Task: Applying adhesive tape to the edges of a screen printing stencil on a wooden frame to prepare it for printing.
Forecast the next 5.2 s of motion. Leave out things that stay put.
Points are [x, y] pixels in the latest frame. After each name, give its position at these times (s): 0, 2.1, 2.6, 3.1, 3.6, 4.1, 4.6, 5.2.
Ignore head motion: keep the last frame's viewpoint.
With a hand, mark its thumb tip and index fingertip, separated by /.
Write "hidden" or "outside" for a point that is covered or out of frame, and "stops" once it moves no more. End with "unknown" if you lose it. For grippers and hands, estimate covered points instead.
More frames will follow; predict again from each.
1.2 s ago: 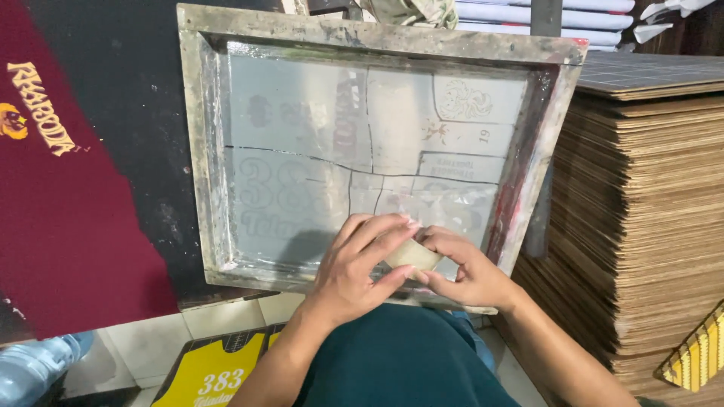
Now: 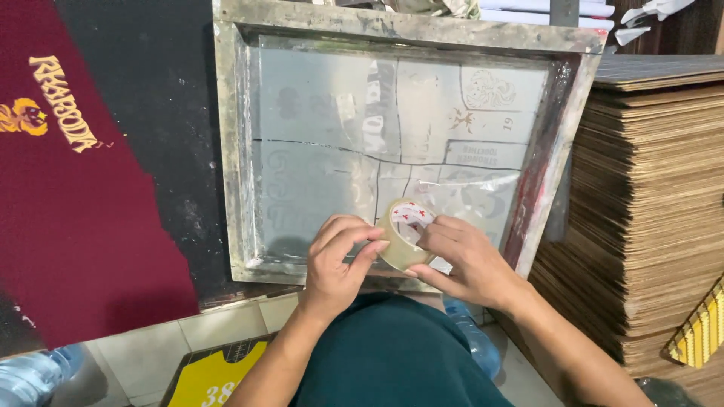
roll of clear packing tape: [406, 234] hidden [401, 211] [402, 217] stops
strip of clear tape: hidden hidden [408, 214] [427, 150] [427, 117] [430, 116] [429, 101] [425, 77]

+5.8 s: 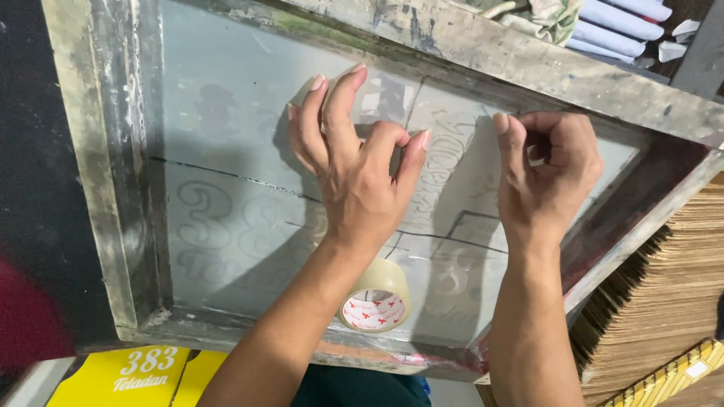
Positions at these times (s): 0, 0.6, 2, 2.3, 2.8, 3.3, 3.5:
roll of clear packing tape: [376, 297] [376, 297] [376, 297] [375, 295] [350, 368] [443, 353] [464, 350]
left hand: [423, 133]/[399, 153] [423, 132]/[397, 149] [421, 225]/[411, 144] [343, 284]/[332, 235] [316, 381]/[335, 325] outside/[434, 376] [448, 376]/[450, 367]
right hand: [504, 113]/[518, 134] [503, 113]/[517, 135] [509, 272]/[511, 264] [400, 328]/[382, 319] outside/[359, 384] [445, 393]/[433, 359] [458, 394]/[447, 360]

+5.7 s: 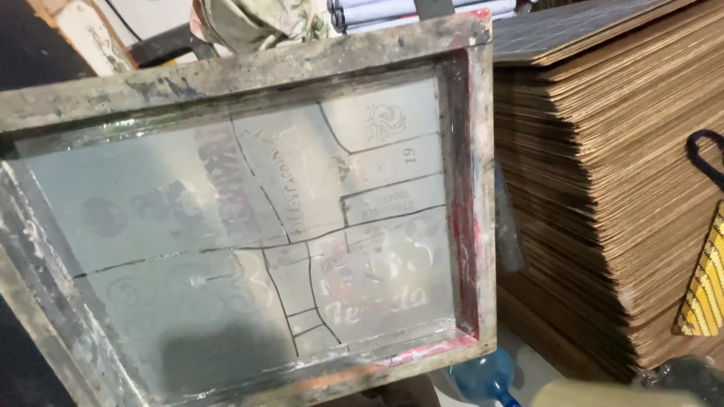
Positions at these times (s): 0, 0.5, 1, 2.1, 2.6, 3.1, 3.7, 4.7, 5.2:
roll of clear packing tape: hidden [401, 292] [397, 299] [397, 299] [397, 299] [397, 299] [397, 299] [394, 305] [340, 353]
strip of clear tape: hidden hidden [392, 263] [392, 140] [390, 139] [389, 138] [420, 140] hidden hidden

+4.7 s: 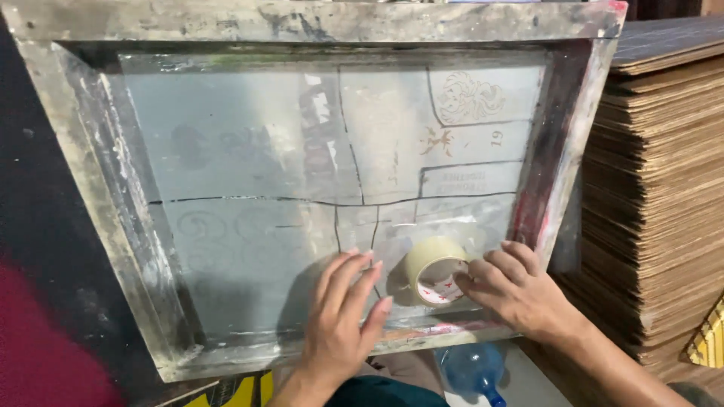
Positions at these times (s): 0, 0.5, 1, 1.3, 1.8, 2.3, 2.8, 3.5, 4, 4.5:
roll of clear packing tape: [438, 270] [401, 301] [434, 301] [461, 288] [490, 274] [488, 271] [482, 302] [456, 303] [450, 326] [446, 316]
left hand: [387, 296]/[376, 262] [393, 338]/[382, 290] [426, 318]/[426, 287] [422, 238]/[416, 188] [457, 243]/[476, 230] [455, 265]/[468, 245] [458, 284]/[467, 279] [430, 301]/[423, 304] [422, 325]/[434, 307] [418, 299]/[420, 301]
right hand: [464, 300]/[455, 275] [411, 345]/[408, 327] [444, 339]/[440, 322] [477, 326]/[469, 312] [490, 310]/[484, 297] [493, 307]/[482, 295] [493, 325]/[479, 317] [462, 327]/[460, 316] [465, 343]/[453, 325] [457, 350]/[449, 332]

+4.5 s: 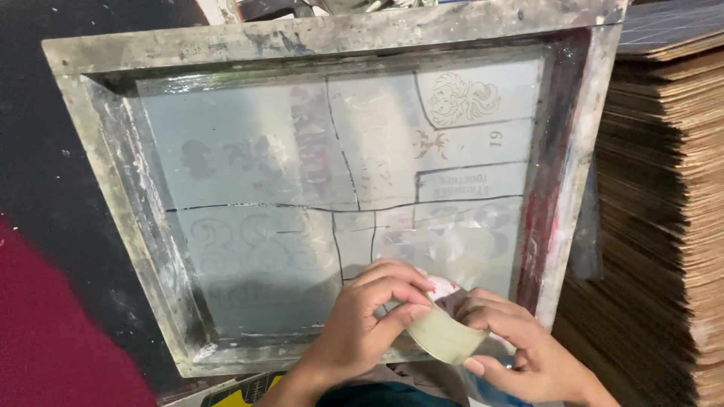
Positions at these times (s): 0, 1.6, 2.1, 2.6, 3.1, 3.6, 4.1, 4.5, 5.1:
roll of clear packing tape: [446, 323] hidden hidden outside outside stops
strip of clear tape: hidden hidden hidden [497, 189] [503, 211] [471, 156] [468, 151] [465, 149] [472, 144]

